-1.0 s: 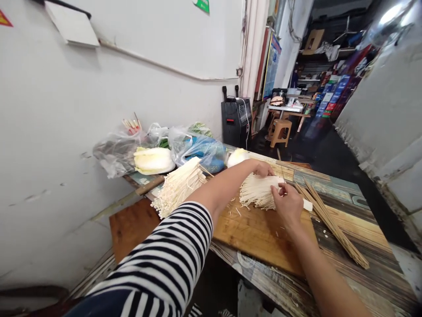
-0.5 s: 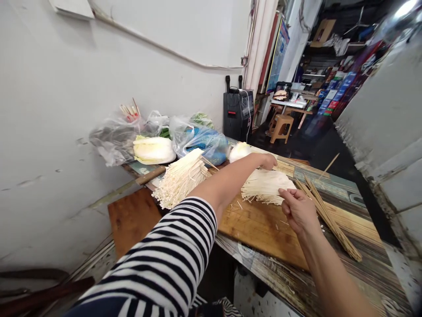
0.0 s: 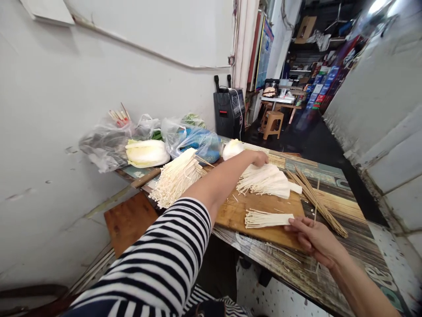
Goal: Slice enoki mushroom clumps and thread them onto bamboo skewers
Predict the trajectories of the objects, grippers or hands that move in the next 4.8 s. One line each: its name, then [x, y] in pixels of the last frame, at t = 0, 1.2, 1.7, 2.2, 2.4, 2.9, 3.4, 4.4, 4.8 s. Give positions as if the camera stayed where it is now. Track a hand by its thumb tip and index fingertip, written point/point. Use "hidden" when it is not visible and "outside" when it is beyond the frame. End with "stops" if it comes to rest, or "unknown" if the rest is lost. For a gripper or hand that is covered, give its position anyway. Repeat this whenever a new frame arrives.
bamboo skewer: [316, 214] [288, 160] [282, 151] [276, 151] [277, 150] [286, 150] [287, 160] [332, 180] [308, 166]
wide enoki mushroom slice: [258, 173] [258, 173] [257, 169] [255, 170] [254, 168] [255, 167] [254, 172] [263, 159] [257, 193]
left hand: [269, 169]/[267, 168] [268, 168]/[269, 168] [260, 164]/[268, 161] [266, 164]/[266, 164] [264, 162]/[263, 163] [266, 165]/[264, 160] [263, 170]/[264, 166] [283, 151]/[283, 149] [274, 200]/[271, 196]
right hand: [289, 219]/[293, 224] [268, 173]/[273, 177] [267, 165]/[270, 168] [260, 164]/[266, 162] [261, 162]/[267, 162] [269, 163]/[272, 165] [267, 168]/[267, 172] [298, 176]/[296, 181] [284, 165]/[281, 168]

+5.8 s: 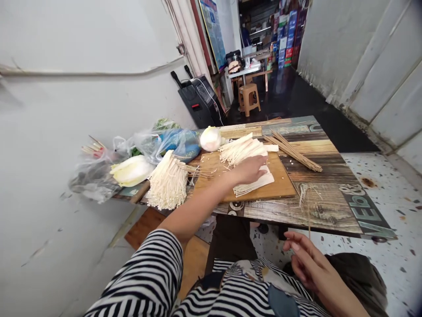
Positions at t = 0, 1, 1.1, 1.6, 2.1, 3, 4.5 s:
bamboo skewer: [309, 229] [278, 203] [278, 203] [278, 202] [277, 202] [275, 199] [273, 190]
left hand: [266, 171]/[268, 159] [265, 183]/[264, 170] stops
right hand: [291, 242]/[285, 235] [294, 235]/[286, 215] [294, 234]/[286, 215] [292, 233]/[284, 214] [293, 232]/[284, 214] [290, 225]/[283, 211] [286, 206]/[279, 199]

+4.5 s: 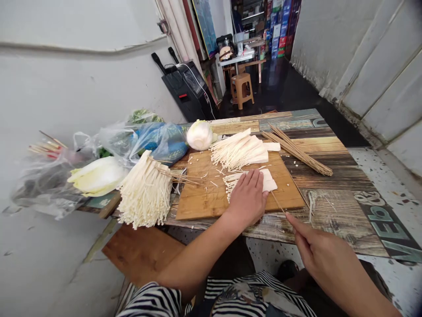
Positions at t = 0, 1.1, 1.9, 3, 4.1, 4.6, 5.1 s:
bamboo skewer: [279, 203] [274, 199] [272, 196] stops
right hand: [299, 229]/[287, 215] [292, 223]/[282, 208] [287, 214]/[278, 203] [282, 207]/[274, 198] [291, 222]/[280, 205] [285, 215]/[277, 200] [282, 209]/[275, 196]

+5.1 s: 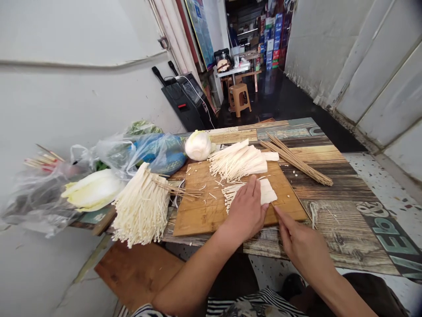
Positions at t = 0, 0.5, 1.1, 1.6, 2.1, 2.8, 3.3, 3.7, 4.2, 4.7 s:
bamboo skewer: [272, 205] [273, 206] [273, 204] [267, 215] [268, 214] [271, 218] [270, 217] [269, 216] [268, 214] [268, 212]
narrow enoki mushroom slice: [255, 198] [255, 198] [285, 189] [278, 198] [279, 198] [279, 199] [279, 197] [278, 196] [274, 197] [274, 197]
wide enoki mushroom slice: [248, 188] [249, 188] [277, 173] [269, 184] [269, 185] [270, 186] [268, 185] [267, 184] stops
left hand: [267, 204]/[259, 183] [267, 203]/[260, 184] [257, 216]/[255, 190] [264, 228]/[263, 206] [264, 232]/[264, 208] [265, 233]/[263, 208] unknown
right hand: [284, 222]/[276, 208] [284, 226]/[277, 210] [290, 226]/[278, 208] [283, 233]/[273, 217] [289, 237]/[272, 219] [302, 254]/[280, 232] unknown

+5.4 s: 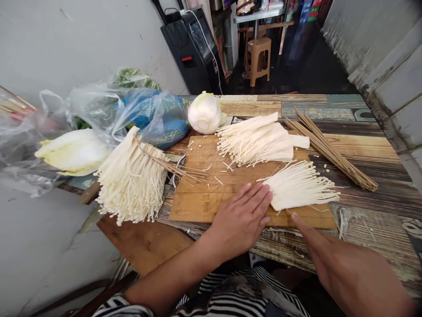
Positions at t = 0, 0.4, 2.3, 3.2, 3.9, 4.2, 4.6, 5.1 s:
bamboo skewer: [288, 212] [287, 211] [290, 218] [288, 224] [290, 226] [293, 233] [295, 237] [293, 233]
narrow enoki mushroom slice: [302, 196] [302, 196] [303, 196] [269, 210] stops
wide enoki mushroom slice: [293, 177] [293, 177] [292, 177] [261, 196] [263, 192] stops
right hand: [315, 246]/[295, 217] [313, 239]/[292, 214] [307, 247]/[300, 239] [301, 246]/[293, 221] [306, 267]/[294, 237] [314, 275]/[297, 242] [318, 285]/[300, 246] [312, 278]/[299, 242]

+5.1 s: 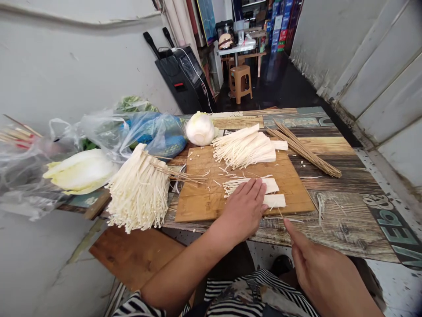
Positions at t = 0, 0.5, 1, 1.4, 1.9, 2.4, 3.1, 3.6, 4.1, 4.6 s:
bamboo skewer: [281, 213] [279, 213] [276, 207] [275, 202] [286, 223] [299, 232] [289, 216] [286, 212] [287, 215] [281, 210]
narrow enoki mushroom slice: [264, 202] [263, 201] [262, 199] [261, 197] [269, 222] [271, 234] [287, 206] [292, 197] [293, 198] [290, 195]
wide enoki mushroom slice: [255, 186] [254, 186] [254, 186] [254, 186] [258, 197] [252, 209] [275, 189] [282, 183] [283, 183] [279, 180]
right hand: [298, 243]/[286, 220] [294, 244]/[284, 221] [290, 233]/[280, 213] [284, 220]/[277, 204] [302, 245]/[296, 227] [335, 282]/[321, 244] unknown

